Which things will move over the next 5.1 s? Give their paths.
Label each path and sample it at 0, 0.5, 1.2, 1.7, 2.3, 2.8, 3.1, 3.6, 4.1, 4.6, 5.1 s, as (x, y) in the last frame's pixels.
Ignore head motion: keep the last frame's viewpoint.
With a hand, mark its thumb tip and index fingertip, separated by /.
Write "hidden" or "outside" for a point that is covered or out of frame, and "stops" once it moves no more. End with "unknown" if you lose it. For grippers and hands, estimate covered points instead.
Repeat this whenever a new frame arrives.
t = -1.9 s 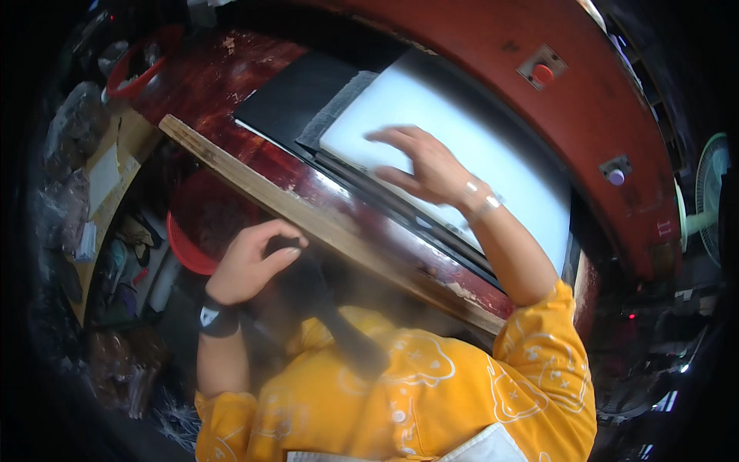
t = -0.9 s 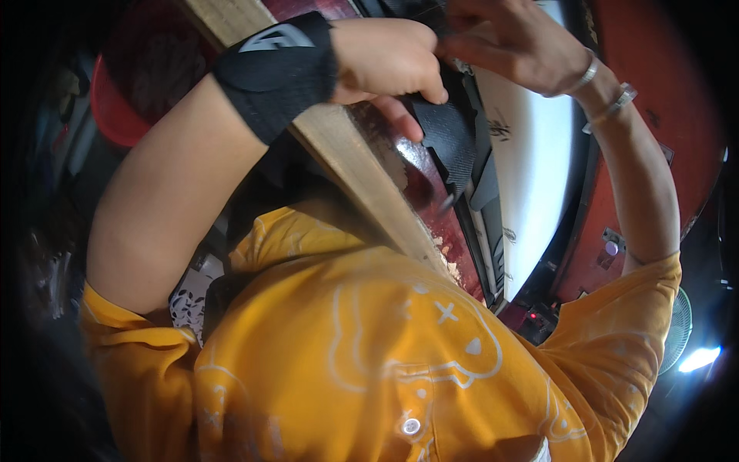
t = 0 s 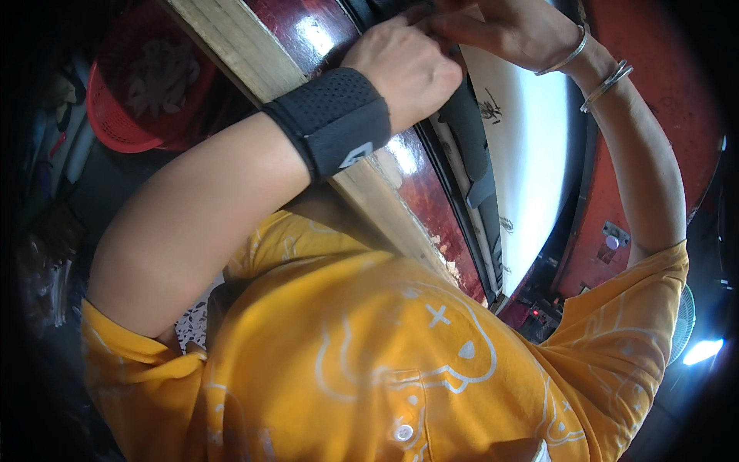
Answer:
black textured scrap piece: (464, 119) (468, 121) (462, 124) hidden hidden (466, 144) hidden hidden hidden hidden hidden
white plastic cutting board: (525, 156) (530, 158) (525, 158) (521, 153) (519, 156) (520, 159) (515, 153) (515, 151) (525, 130) (513, 148) (495, 156)
left hand: (436, 84)/(427, 69) (443, 108)/(454, 78) (440, 76)/(449, 74) (458, 166)/(476, 149) (436, 131)/(465, 125) (438, 123)/(446, 120) (444, 126)/(455, 114) (424, 174)/(445, 127) outside (399, 21)/outside (564, 48)/(608, 9)
right hand: (444, 30)/(457, 19) (455, 33)/(465, 24) (441, 32)/(447, 18) (434, 27)/(453, 21) (430, 32)/(449, 26) (432, 34)/(447, 28) (429, 34)/(445, 28) (428, 29)/(447, 25) unknown

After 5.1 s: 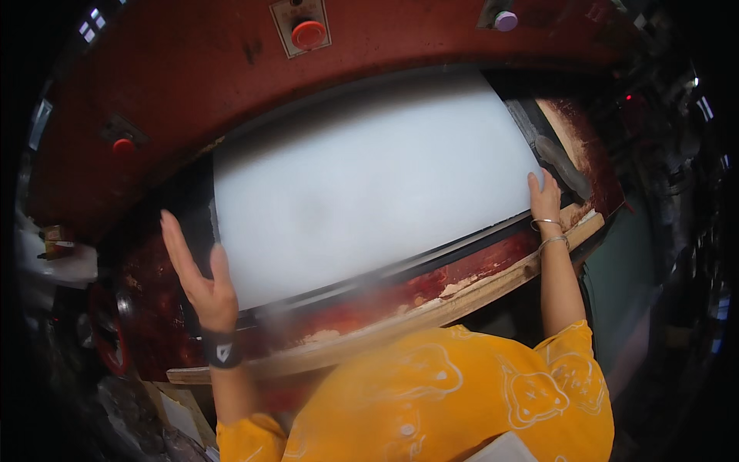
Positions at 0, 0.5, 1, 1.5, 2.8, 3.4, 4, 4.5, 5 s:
white plastic cutting board: (375, 191) (350, 103) stops
pale pink leather sheet: hidden (633, 367) (633, 367) (622, 358) (672, 405) (651, 158) (363, 132) (390, 116) (375, 94)
grey lobed cutting die: (562, 165) (562, 165) (562, 165) (562, 165) (562, 165) (562, 165) (562, 165) (562, 165) (513, 74)
left hand: (222, 250)/(175, 218) (295, 155)/(293, 121) (486, 102)/(485, 78) (597, 226)/(598, 212) (653, 314)/(677, 280) (530, 290)/(542, 274) (227, 312)/(235, 294) (257, 84)/(244, 53) (360, 71)/(344, 49)
right hand: (527, 174)/(541, 167) (558, 288)/(565, 288) (588, 396)/(585, 389) (579, 371)/(576, 367) unknown

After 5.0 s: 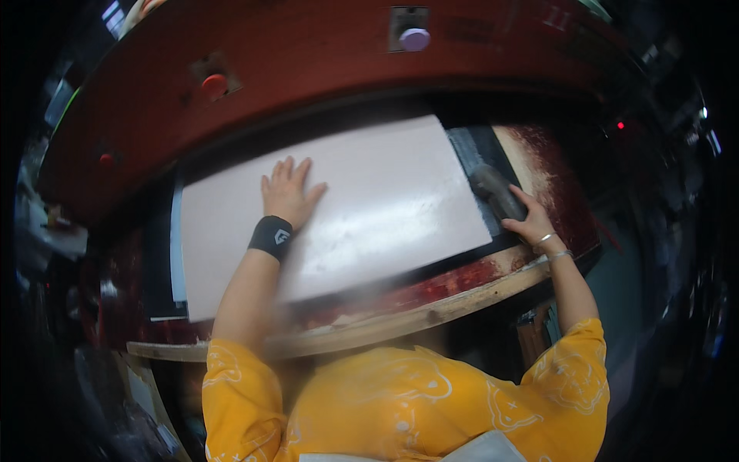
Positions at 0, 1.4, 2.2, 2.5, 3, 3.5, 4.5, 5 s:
pale pink leather sheet: (341, 214) (341, 191) (353, 286) stops
grey lobed cutting die: (497, 194) (211, 224) (216, 240) (216, 240) hidden hidden (236, 326) (268, 318)
red sliding tray with wooden rail: (369, 306) (369, 306) (369, 306) (336, 312) (321, 287) (300, 301) (267, 419) (267, 419)
left hand: (321, 196)/(307, 165) (212, 292)/(208, 286) (210, 295)/(205, 290) (252, 351)/(250, 344) (250, 336)/(247, 336) (248, 334)/(246, 335) (256, 383)/(211, 353) (262, 387)/(240, 366)
right hand: (506, 223)/(511, 186) (212, 249)/(206, 210) (229, 231)/(230, 196) (365, 170)/(388, 139) (544, 137)/(548, 136) (318, 345)/(318, 322) (223, 345)/(215, 304) (261, 346)/(249, 307)

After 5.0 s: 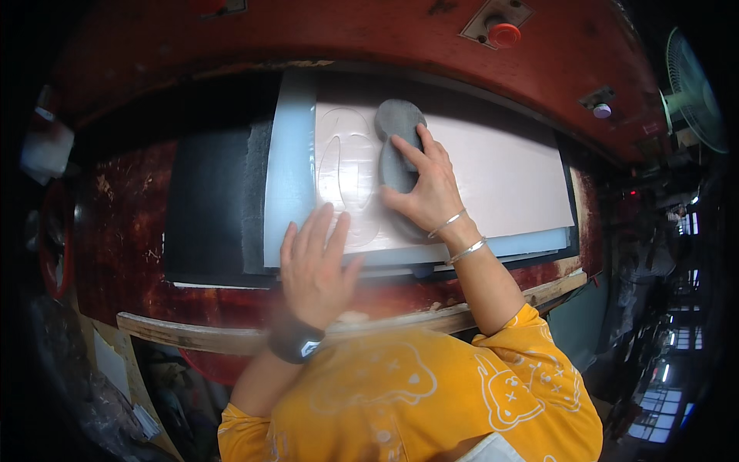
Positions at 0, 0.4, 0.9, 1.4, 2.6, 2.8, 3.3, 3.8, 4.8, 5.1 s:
grey lobed cutting die: (402, 165) (397, 190) (397, 190) hidden (442, 166) (433, 167) (425, 187) (425, 187) (425, 187) (421, 176)
red sliding tray with wooden rail: (375, 300) (375, 300) (399, 301) (389, 305) (394, 294) (394, 294) (395, 298) (406, 295) (411, 293) (424, 283)
left hand: (355, 259)/(346, 216) (349, 267)/(343, 229) (381, 310)/(379, 306) (384, 310)/(374, 309) (364, 267)/(372, 240) unknown
right hand: (390, 192)/(397, 140) (433, 172)/(447, 126) (627, 167)/(626, 166) (437, 318)/(437, 299) (427, 178)/(431, 134) (418, 181)/(425, 141) (537, 152)/(561, 141) (596, 206)/(604, 204) (470, 262)/(467, 240) (405, 182)/(420, 135)

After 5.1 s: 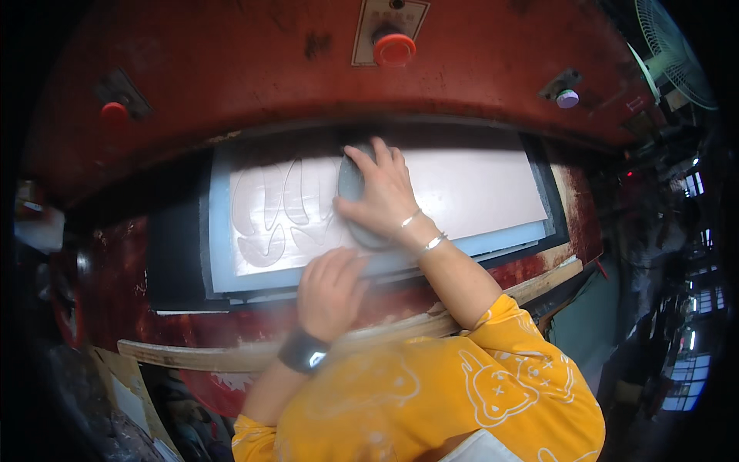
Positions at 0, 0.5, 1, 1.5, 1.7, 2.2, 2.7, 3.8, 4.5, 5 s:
grey lobed cutting die: (364, 191) (420, 179) (420, 197) hidden hidden hidden (416, 187) (456, 189) hidden hidden
red sliding tray with wooden rail: (367, 308) (367, 308) (370, 308) (380, 311) (381, 314) (386, 312) (393, 299) (396, 305) (405, 307) (411, 308)
left hand: (363, 286)/(362, 264) (362, 288)/(364, 264) (373, 321)/(378, 309) (381, 323)/(370, 323) (380, 322)/(370, 322) (377, 318)/(366, 320) (402, 291)/(401, 272) (394, 310)/(397, 295) (397, 320)/(390, 321) (398, 316)/(389, 319)
right hand: (344, 201)/(356, 147) (403, 194)/(411, 149) (515, 150)/(532, 130) (569, 219)/(583, 204) (439, 313)/(434, 299) (429, 327)/(428, 308) (402, 196)/(420, 148) (518, 156)/(541, 135) (463, 309)/(462, 296) (458, 320)/(460, 298)

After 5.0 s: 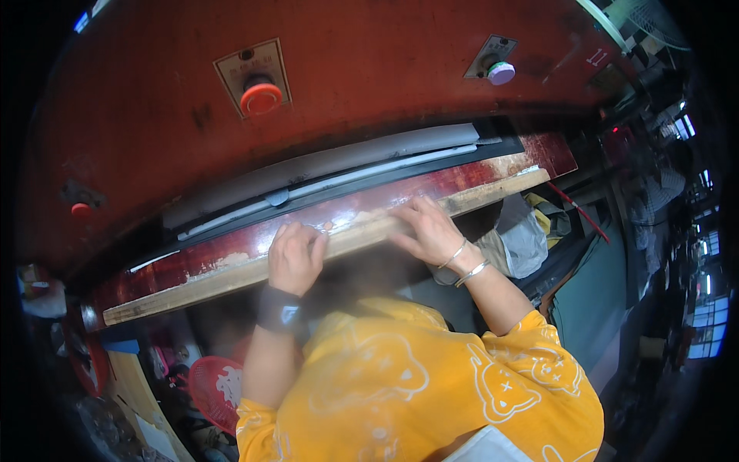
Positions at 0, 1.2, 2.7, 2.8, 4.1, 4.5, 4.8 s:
grey lobed cutting die: hidden (398, 101) hidden hidden (430, 101) (433, 112) (433, 112)
red sliding tray with wooden rail: (335, 225) (324, 211) (356, 215) (358, 217) (362, 227) (362, 227) (371, 217)
left hand: (324, 235)/(316, 241) (324, 202)/(328, 165) (338, 233)/(330, 236) (337, 233)/(330, 236) (330, 195)/(333, 158) (313, 215)/(314, 192) (329, 255)/(330, 249)
right hand: (395, 237)/(392, 213) (387, 113)/(388, 82) (408, 230)/(405, 209) (408, 231)/(406, 207) (425, 114)/(425, 87) (459, 86)/(462, 77) (493, 84)/(510, 74)

